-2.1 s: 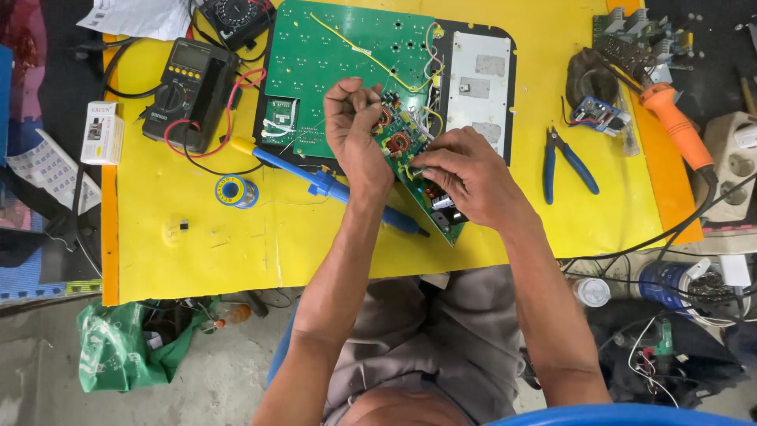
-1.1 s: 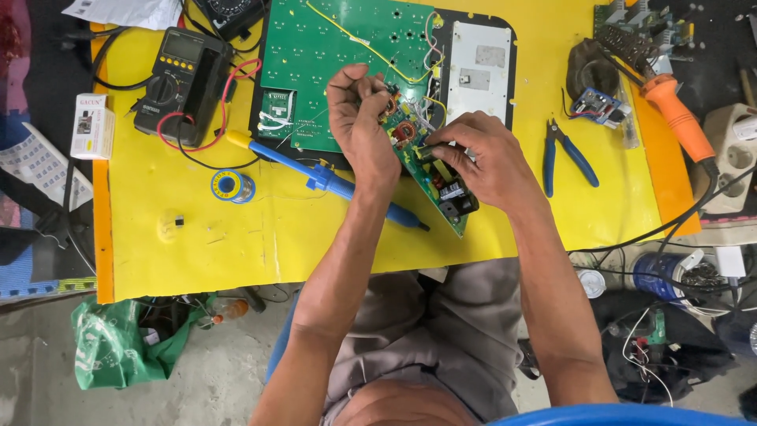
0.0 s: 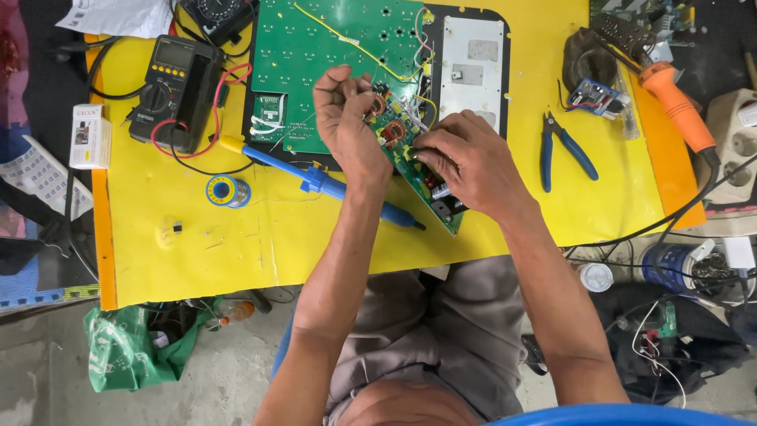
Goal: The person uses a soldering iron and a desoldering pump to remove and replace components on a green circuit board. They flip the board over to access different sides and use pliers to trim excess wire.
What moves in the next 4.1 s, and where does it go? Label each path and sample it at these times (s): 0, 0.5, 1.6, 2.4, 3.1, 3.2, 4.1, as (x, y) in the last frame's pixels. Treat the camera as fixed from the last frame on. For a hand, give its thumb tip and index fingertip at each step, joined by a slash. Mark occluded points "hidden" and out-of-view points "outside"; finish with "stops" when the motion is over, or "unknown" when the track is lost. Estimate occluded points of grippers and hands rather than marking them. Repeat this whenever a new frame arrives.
small green circuit board with copper coils: (415, 155) (408, 158) (401, 163) (392, 153) (404, 151) stops
small dark green capacitor: hidden hidden hidden hidden (437, 238) (437, 238) (419, 143)
left hand: (370, 97)/(347, 74) (350, 107)/(337, 96) (397, 185)/(389, 159) (394, 185)/(388, 161) (389, 172)/(382, 161) (384, 175)/(378, 161) (401, 177)/(394, 157)
right hand: (417, 155)/(417, 146) (426, 150)/(418, 139) (433, 162)/(415, 160) (414, 207)/(408, 192) (433, 212)/(417, 209) (432, 212)/(420, 209) (418, 146)/(414, 132)

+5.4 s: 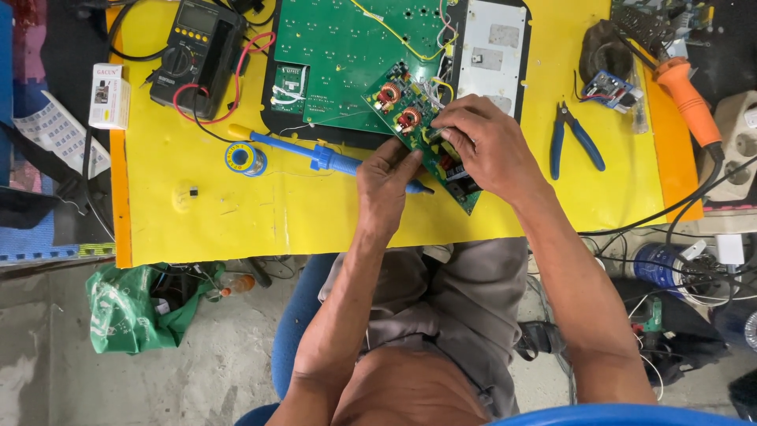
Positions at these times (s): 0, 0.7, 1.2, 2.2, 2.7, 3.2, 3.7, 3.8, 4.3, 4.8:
small green circuit board with copper coils: (425, 135) (423, 132) (448, 119) (468, 120) stops
orange soldering iron: (683, 92) (683, 92) (683, 92) (683, 92) (683, 92) (691, 127) (529, 154) (520, 150) (532, 162) (531, 198)
small dark green capacitor: (435, 133) (496, 106) (523, 143) (507, 151) (500, 155) stops
thin strand of solder wire: (329, 121) (329, 121) (329, 121) (329, 121) (329, 121) (329, 121) (329, 121) (333, 121) (342, 113) (363, 106)
left hand: (420, 153)/(419, 134) (410, 150)/(410, 137) (467, 131)/(453, 106) (452, 153)/(440, 114) (391, 160)/(395, 141) (368, 184)/(393, 165) (392, 137)/(396, 125) (409, 120)/(402, 107) (434, 135)/(433, 129) (468, 120)/(464, 121)
right hand: (444, 126)/(437, 124) (514, 106)/(508, 96) (521, 151)/(537, 130) (486, 179)/(489, 165) (534, 165)/(531, 155) (705, 115)/(705, 115) (506, 164)/(526, 140) (500, 160)/(516, 137) (508, 170)/(529, 148) (523, 190)/(531, 181)

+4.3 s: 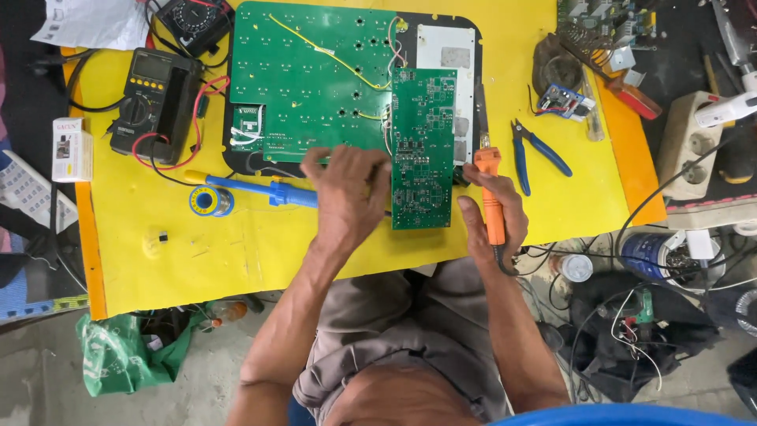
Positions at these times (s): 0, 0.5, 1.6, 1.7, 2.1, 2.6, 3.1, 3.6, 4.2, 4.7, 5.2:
orange soldering iron: (490, 185) (494, 218) (478, 224) (478, 223) (481, 218) (494, 227) (506, 225) (496, 237) (491, 239) (536, 214) (454, 218)
blue desoldering pump with yellow cap: (282, 193) (282, 193) (282, 193) (282, 193) (282, 193) (282, 193) (285, 195) (279, 202) (281, 203) (356, 274) (414, 256)
thin strand of solder wire: (296, 154) (316, 146) (321, 145) (321, 145) (322, 146) (301, 150) (312, 157) stops
left hand: (390, 167)/(388, 162) (423, 149)/(419, 151) (422, 145)/(419, 151) (421, 146)/(419, 151) (422, 145)/(419, 152) (399, 144)/(398, 147) (296, 194)/(280, 196) (275, 204)/(237, 189) (299, 198)/(255, 189) (370, 288)/(363, 236) (396, 258)/(404, 245)
right hand: (464, 197)/(480, 175) (482, 214)/(489, 205) (466, 216)/(468, 208) (466, 216)/(468, 208) (470, 209)/(472, 204) (483, 220)/(485, 211) (488, 225)/(494, 212) (481, 239)/(489, 224) (480, 238)/(485, 225) (538, 230)/(537, 203) (462, 253)/(443, 212)

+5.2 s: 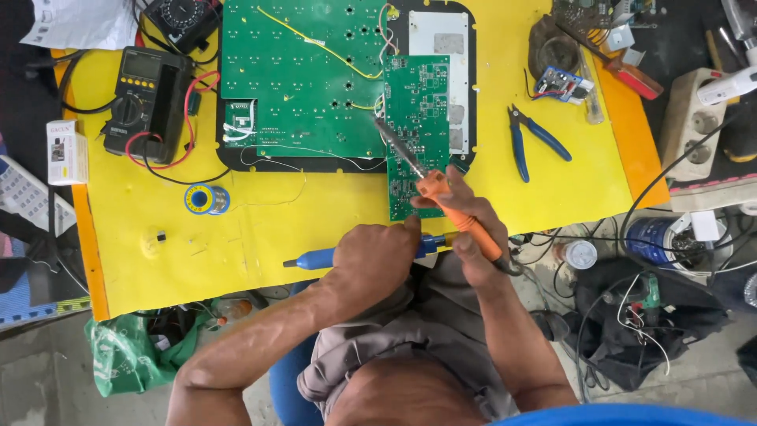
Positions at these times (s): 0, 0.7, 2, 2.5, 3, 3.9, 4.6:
orange soldering iron: (452, 206) (482, 205) (487, 203) (486, 202) (486, 201) (487, 200) (526, 212)
blue desoldering pump with yellow cap: (414, 246) (346, 54) (365, 48) (361, 49) (364, 31) (417, 65) (316, 121)
left hand: (395, 249)/(403, 236) (309, 60)/(359, 13) (344, 66)/(358, 14) (336, 67)/(357, 17) (345, 51)/(361, 13) (413, 90)/(423, 30) (357, 104)/(320, 88)
right hand: (461, 240)/(440, 200) (472, 204)/(472, 190) (480, 203)/(481, 189) (476, 200)/(480, 187) (476, 201)/(478, 188) (478, 198)/(478, 186) (521, 211)/(522, 200)

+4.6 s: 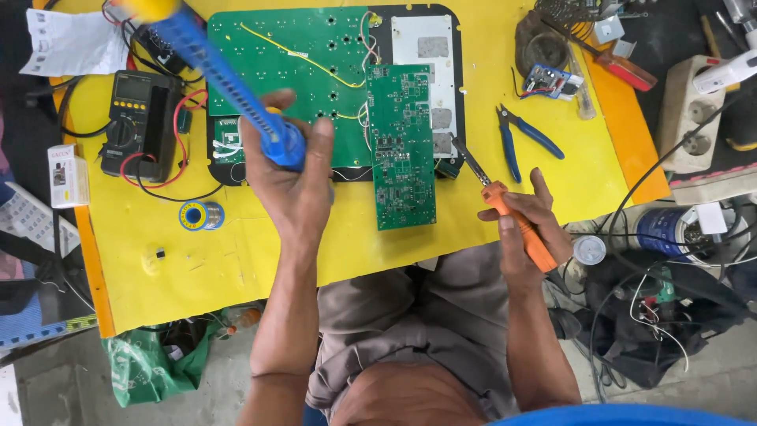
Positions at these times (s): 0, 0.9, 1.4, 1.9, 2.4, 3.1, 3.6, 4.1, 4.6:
small green circuit board with copper coils: (401, 147) (395, 150) (394, 152) (407, 144) (399, 154) (397, 152) (369, 153) (331, 144) (326, 146)
orange soldering iron: (511, 217) (489, 212) (455, 158) (480, 143) (452, 178) (457, 172) (421, 183) (446, 194) (355, 154)
blue desoldering pump with yellow cap: (282, 142) (341, 174) (342, 179) (359, 171) (345, 175) (346, 179) (337, 174) (281, 146) (282, 151)
left hand: (324, 122)/(286, 109) (365, 191)/(358, 177) (362, 190)/(355, 175) (379, 187)/(373, 172) (360, 192)/(359, 172) (365, 194)/(359, 169) (380, 203)/(329, 138) (303, 170)/(283, 125) (308, 176)/(281, 130)
right hand: (505, 216)/(507, 205) (482, 216)/(487, 196) (417, 178)/(458, 143) (440, 162)/(490, 129) (424, 194)/(457, 165) (425, 188)/(463, 160) (392, 204)/(425, 171) (418, 214)/(448, 182) (337, 177)/(343, 140)

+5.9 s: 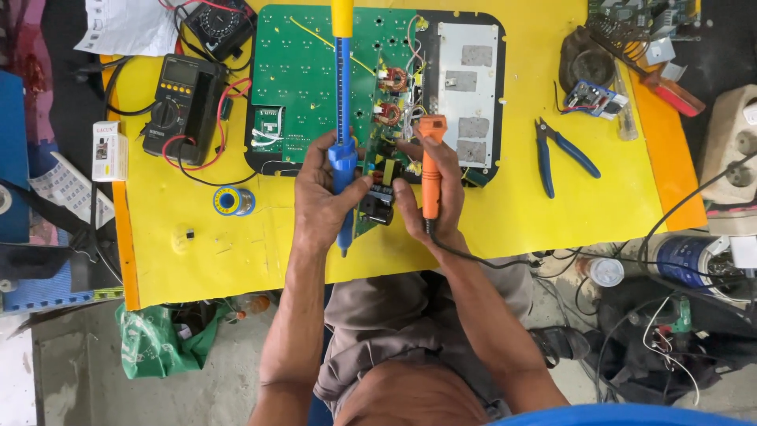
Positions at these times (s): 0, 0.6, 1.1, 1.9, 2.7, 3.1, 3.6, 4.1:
small green circuit board with copper coils: (381, 142) (395, 147) (442, 154) stops
orange soldering iron: (432, 155) (442, 153) (509, 163) (527, 193) (478, 188) (506, 221) (497, 232) (495, 233)
blue desoldering pump with yellow cap: (343, 157) (361, 168) (355, 185) (333, 188) (351, 189) stops
thin strand of solder wire: (305, 169) (305, 169) (305, 169) (305, 169) (321, 178) stops
left hand: (370, 181)/(344, 131) (392, 192)/(361, 145) (373, 196)/(349, 159) (370, 178)/(360, 160) (435, 184)/(446, 174) (426, 156)/(431, 155) stops
right hand: (397, 180)/(428, 141) (399, 180)/(442, 136) (470, 178)/(521, 151) (510, 199)/(533, 176) (458, 190)/(474, 175) (488, 220)/(499, 209) (482, 223)/(484, 215) (479, 226)/(481, 217)

